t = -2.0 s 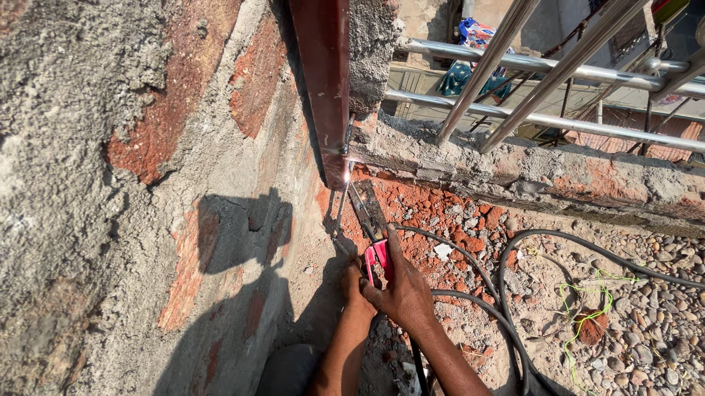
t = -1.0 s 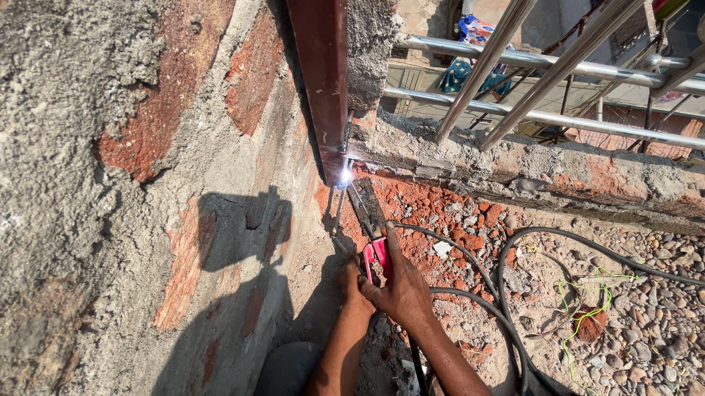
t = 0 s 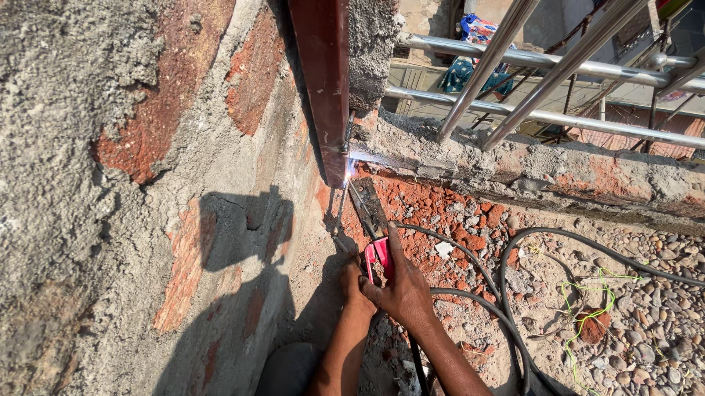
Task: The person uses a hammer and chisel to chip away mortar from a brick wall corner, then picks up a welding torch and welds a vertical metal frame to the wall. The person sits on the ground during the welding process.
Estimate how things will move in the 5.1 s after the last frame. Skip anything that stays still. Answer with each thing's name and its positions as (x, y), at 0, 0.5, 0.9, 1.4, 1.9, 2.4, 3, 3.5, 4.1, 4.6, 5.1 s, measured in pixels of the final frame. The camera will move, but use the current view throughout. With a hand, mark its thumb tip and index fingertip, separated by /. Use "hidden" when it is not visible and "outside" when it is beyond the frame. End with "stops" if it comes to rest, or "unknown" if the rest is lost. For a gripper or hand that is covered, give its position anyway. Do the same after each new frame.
pink welding electrode holder: (377, 254) (377, 254) (377, 254) (378, 254) (378, 254) (377, 253) (377, 253) (377, 252) (390, 258) stops
right hand: (363, 284)/(397, 224) (365, 284)/(396, 225) (364, 284)/(397, 224) (365, 283)/(397, 225) (365, 283)/(397, 224) (366, 283)/(397, 224) (365, 282)/(397, 222) (364, 282)/(396, 222) (373, 287)/(407, 234) (377, 288)/(414, 233) (380, 292)/(413, 235)

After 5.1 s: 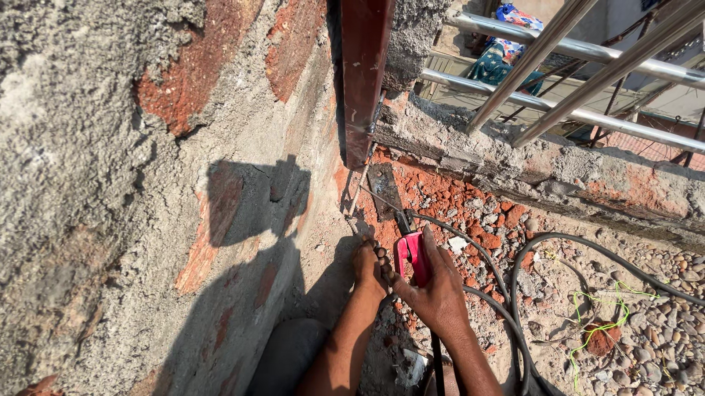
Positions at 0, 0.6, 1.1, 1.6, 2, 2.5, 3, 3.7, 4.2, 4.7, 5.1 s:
pink welding electrode holder: (410, 251) (411, 253) (408, 253) (409, 253) (434, 258) (405, 260) (409, 257) stops
right hand: (391, 281)/(432, 228) (394, 284)/(433, 230) (390, 288)/(429, 232) (389, 286)/(431, 231) (424, 262)/(444, 241) (382, 291)/(427, 237) (391, 288)/(429, 234) (391, 286)/(430, 235) stops

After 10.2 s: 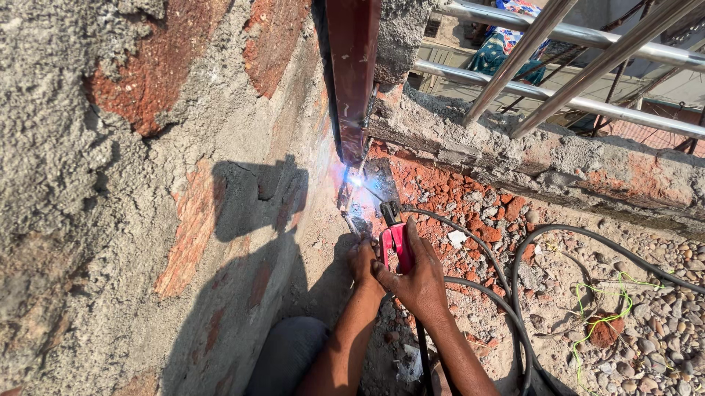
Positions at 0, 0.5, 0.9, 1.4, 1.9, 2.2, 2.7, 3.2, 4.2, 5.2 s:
pink welding electrode holder: (395, 242) (396, 241) (398, 240) (396, 239) (399, 237) (400, 238) (402, 237) (400, 237) (401, 236) (567, 256)
bent metal rod: (345, 213) (345, 214) (344, 213) (341, 212) (337, 205) (335, 199) (336, 194) (335, 195) (329, 202) (405, 191)
left hand: (364, 236)/(376, 242) (364, 235)/(375, 239) (367, 238)/(369, 244) (359, 233)/(366, 239) (343, 221)/(352, 225) (321, 215)/(341, 224) (333, 211)/(327, 204) (331, 215)/(330, 206) (331, 212)/(326, 214) (408, 251)/(397, 233)
right hand: (373, 269)/(415, 219) (376, 267)/(417, 219) (378, 266)/(416, 219) (379, 268)/(414, 216) (382, 267)/(415, 214) (380, 265)/(416, 216) (382, 261)/(419, 218) (380, 264)/(415, 216) (380, 258)/(418, 215) (541, 287)/(592, 222)

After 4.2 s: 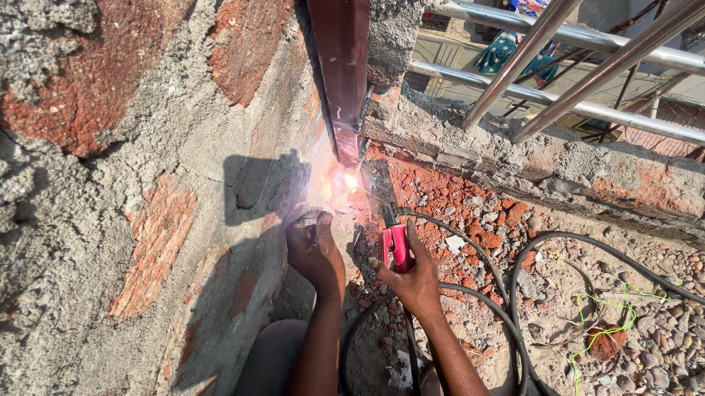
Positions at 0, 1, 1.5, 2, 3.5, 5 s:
pink welding electrode holder: (395, 242) (564, 272) (475, 193) (453, 213) (385, 195) (384, 199)
bent metal rod: (321, 206) (402, 195) (370, 167) (373, 164) (370, 158) (371, 165)
left hand: (323, 217)/(317, 218) (403, 256)/(392, 237) (391, 216)/(387, 205) (397, 217)/(392, 207) (398, 213)/(398, 202) (393, 212)/(394, 202)
right hand: (373, 265)/(413, 221) (536, 303)/(592, 236) (467, 241)/(480, 148) (454, 246)/(462, 191) (387, 231)/(377, 184) (384, 237)/(374, 197)

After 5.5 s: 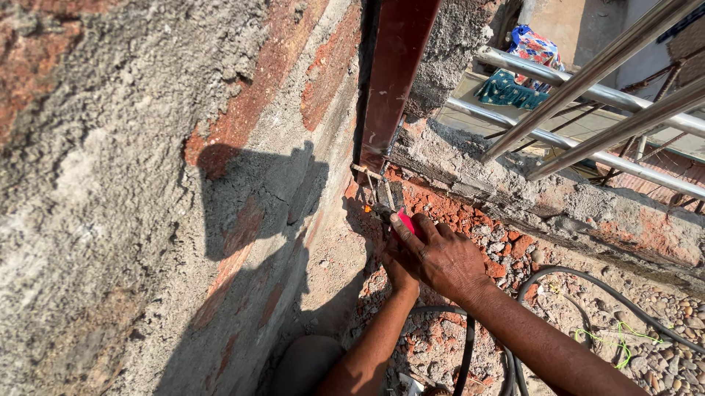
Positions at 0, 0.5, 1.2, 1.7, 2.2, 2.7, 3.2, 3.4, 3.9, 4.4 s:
right hand: (398, 259)/(394, 219) (396, 257)/(390, 213) (398, 256)/(386, 213) (396, 255)/(387, 211) (395, 255)/(387, 212) (392, 253)/(386, 210) (406, 246)/(387, 214) (402, 247)/(386, 211) (409, 256)/(405, 215) (411, 254)/(423, 208)

